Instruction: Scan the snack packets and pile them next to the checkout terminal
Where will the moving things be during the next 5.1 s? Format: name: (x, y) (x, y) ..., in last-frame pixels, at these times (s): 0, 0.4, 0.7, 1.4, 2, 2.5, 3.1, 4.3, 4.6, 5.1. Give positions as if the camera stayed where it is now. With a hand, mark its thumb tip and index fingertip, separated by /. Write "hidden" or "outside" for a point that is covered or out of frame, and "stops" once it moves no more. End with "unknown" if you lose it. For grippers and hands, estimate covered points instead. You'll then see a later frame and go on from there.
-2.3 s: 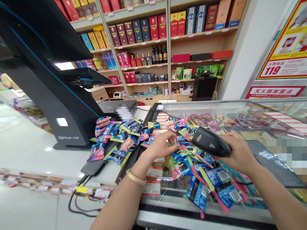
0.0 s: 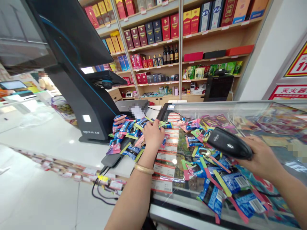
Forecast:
blue snack packet: hidden hidden (176, 122) (178, 118) (181, 126) (185, 130) (171, 125) (154, 124) hidden hidden
left hand: (160, 128)/(159, 123) (162, 131)/(160, 124) (177, 127)/(175, 119) (181, 115)/(183, 116) (188, 132)/(184, 118) (186, 135)/(188, 121) (173, 124)/(173, 114) (157, 122)/(157, 114) (192, 143)/(189, 132) (190, 148)/(187, 140)
right hand: (233, 153)/(228, 142) (233, 151)/(228, 140) (232, 148)/(228, 138) (231, 147)/(227, 140) (228, 153)/(224, 145) (225, 155)/(224, 151) (230, 154)/(224, 145) (232, 150)/(228, 143) (230, 149)/(228, 143) (230, 150)/(225, 141)

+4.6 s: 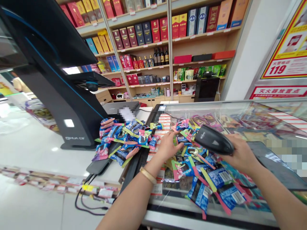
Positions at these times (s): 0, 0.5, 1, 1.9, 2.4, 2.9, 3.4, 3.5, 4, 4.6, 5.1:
black handheld barcode scanner: (213, 140) (212, 141) (211, 143) (215, 143) (214, 142) (216, 137) (217, 135) (217, 135) (214, 138) (210, 143) (215, 142)
blue snack packet: (181, 139) (181, 141) (173, 130) (155, 121) (140, 127) (150, 128) hidden hidden hidden hidden hidden
blue snack packet: hidden hidden hidden (181, 125) (181, 125) (181, 125) (181, 125) (183, 124) (172, 121) (172, 131) (168, 127)
left hand: (181, 143)/(179, 133) (180, 149)/(177, 141) (171, 139)/(170, 132) (156, 126)/(151, 121) (148, 131)/(148, 126) (157, 130)/(157, 126) (179, 131)/(182, 118) (181, 130)/(184, 118) (169, 119)/(175, 122) (166, 127)/(177, 129) (166, 125)/(169, 123)
right hand: (215, 148)/(213, 142) (215, 149)/(211, 140) (213, 153)/(210, 147) (216, 151)/(212, 142) (216, 150)/(212, 142) (218, 145)/(216, 141) (219, 143)/(219, 142) (219, 143)/(217, 141) (217, 147)/(215, 140) (213, 153)/(210, 145) (216, 150)/(212, 140)

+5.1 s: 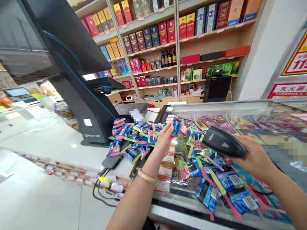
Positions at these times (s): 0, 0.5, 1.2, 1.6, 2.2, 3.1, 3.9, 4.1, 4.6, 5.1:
black handheld barcode scanner: (224, 142) (225, 140) (229, 134) (228, 134) (223, 144) (219, 150) (222, 144) (222, 144) (221, 142) (218, 150)
blue snack packet: (175, 127) (130, 119) hidden hidden hidden hidden hidden hidden hidden hidden
blue snack packet: hidden hidden (194, 133) (194, 133) (173, 135) (176, 137) (159, 162) (159, 165) stops
blue snack packet: (190, 169) (190, 169) (190, 169) (190, 169) (190, 169) (190, 169) (190, 169) (190, 169) (192, 162) (174, 139)
left hand: (173, 125)/(176, 123) (132, 119)/(134, 116) (193, 140)/(189, 131) (194, 137)/(186, 129) (168, 126)/(180, 129) (180, 132)/(181, 132) (157, 167)/(164, 155) (168, 170)/(170, 155) (189, 172)/(192, 156) (171, 138)/(178, 139)
right hand: (224, 151)/(221, 141) (226, 149)/(224, 141) (229, 142)/(229, 139) (229, 142)/(228, 138) (224, 153)/(221, 145) (220, 157)/(218, 151) (223, 154)/(221, 145) (223, 153)/(220, 145) (223, 150)/(219, 141) (220, 157)/(217, 150)

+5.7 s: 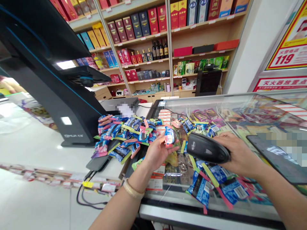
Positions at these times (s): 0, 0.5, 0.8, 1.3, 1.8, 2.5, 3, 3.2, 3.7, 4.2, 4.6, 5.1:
black handheld barcode scanner: (207, 148) (213, 142) (214, 141) (220, 130) (220, 129) (220, 134) (212, 137) (211, 137) (211, 138) (217, 135) (222, 122) (226, 127)
blue snack packet: (169, 136) (160, 133) (148, 153) hidden hidden hidden hidden hidden hidden hidden hidden hidden
blue snack packet: hidden (189, 148) (189, 148) (189, 148) (191, 146) (168, 129) (173, 132) (173, 132) (175, 133) (174, 132) (138, 129) (137, 134)
left hand: (167, 136)/(171, 134) (161, 142)/(159, 128) (146, 158)/(149, 147) (163, 150)/(166, 139) (193, 156)/(202, 144) (166, 126)/(171, 127) (168, 128)/(178, 128) (169, 128)/(179, 128) (171, 129)/(179, 128) (171, 128)/(176, 127) (139, 133)/(145, 124) (142, 135)/(146, 128)
right hand: (212, 155)/(207, 150) (214, 150)/(211, 143) (215, 150)/(211, 142) (221, 138)/(219, 133) (221, 137)/(220, 132) (221, 143)/(216, 134) (213, 147)/(211, 139) (213, 147)/(210, 140) (213, 147)/(213, 143) (218, 143)/(216, 136) (221, 131)/(226, 129) (221, 135)/(228, 132)

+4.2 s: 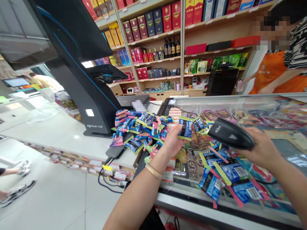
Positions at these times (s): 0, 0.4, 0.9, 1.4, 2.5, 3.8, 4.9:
black handheld barcode scanner: (230, 134) (237, 122) (241, 127) (246, 123) (230, 133) (232, 132) (231, 126)
blue snack packet: (185, 128) (151, 123) (149, 128) hidden hidden hidden hidden
blue snack packet: hidden hidden hidden (213, 146) (184, 118) (145, 122) hidden
left hand: (183, 124)/(187, 124) (152, 127)/(157, 119) (155, 129)/(158, 123) (219, 151)/(215, 144) (179, 122)/(180, 121) (139, 122)/(145, 121) (188, 125)/(187, 119)
right hand: (231, 142)/(229, 136) (234, 131)/(240, 130) (235, 135)/(243, 132) (241, 131)/(246, 129) (232, 139)/(230, 135) (234, 138)/(232, 132) (232, 135)/(231, 127)

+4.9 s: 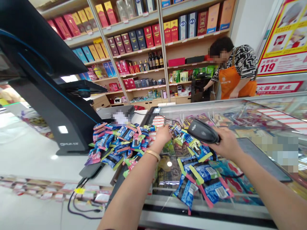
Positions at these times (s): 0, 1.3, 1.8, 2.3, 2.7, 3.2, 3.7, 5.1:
black handheld barcode scanner: (203, 132) (197, 141) (199, 140) (201, 137) (200, 138) (201, 137) (198, 140) (207, 130)
blue snack packet: (167, 128) (171, 131) (161, 128) (154, 134) hidden hidden hidden hidden
blue snack packet: hidden hidden (174, 136) (174, 136) (175, 135) (168, 133) (164, 130) (147, 131)
left hand: (170, 134)/(169, 127) (171, 138)/(172, 132) (163, 132)/(163, 128) (161, 138)/(160, 130) (173, 137)/(174, 131) (169, 136)/(164, 132) (167, 134)/(164, 123) (155, 136)/(155, 129)
right hand: (204, 139)/(204, 132) (201, 148)/(196, 140) (202, 146)/(199, 140) (204, 144)/(201, 139) (203, 144)/(200, 139) (204, 144)/(200, 138) (201, 146)/(197, 142) (206, 138)/(206, 132)

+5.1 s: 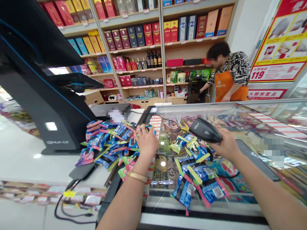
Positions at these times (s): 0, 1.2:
black handheld barcode scanner: (205, 131) (201, 137)
blue snack packet: (178, 145) (164, 132)
left hand: (153, 136)/(152, 129) (161, 130)/(168, 131)

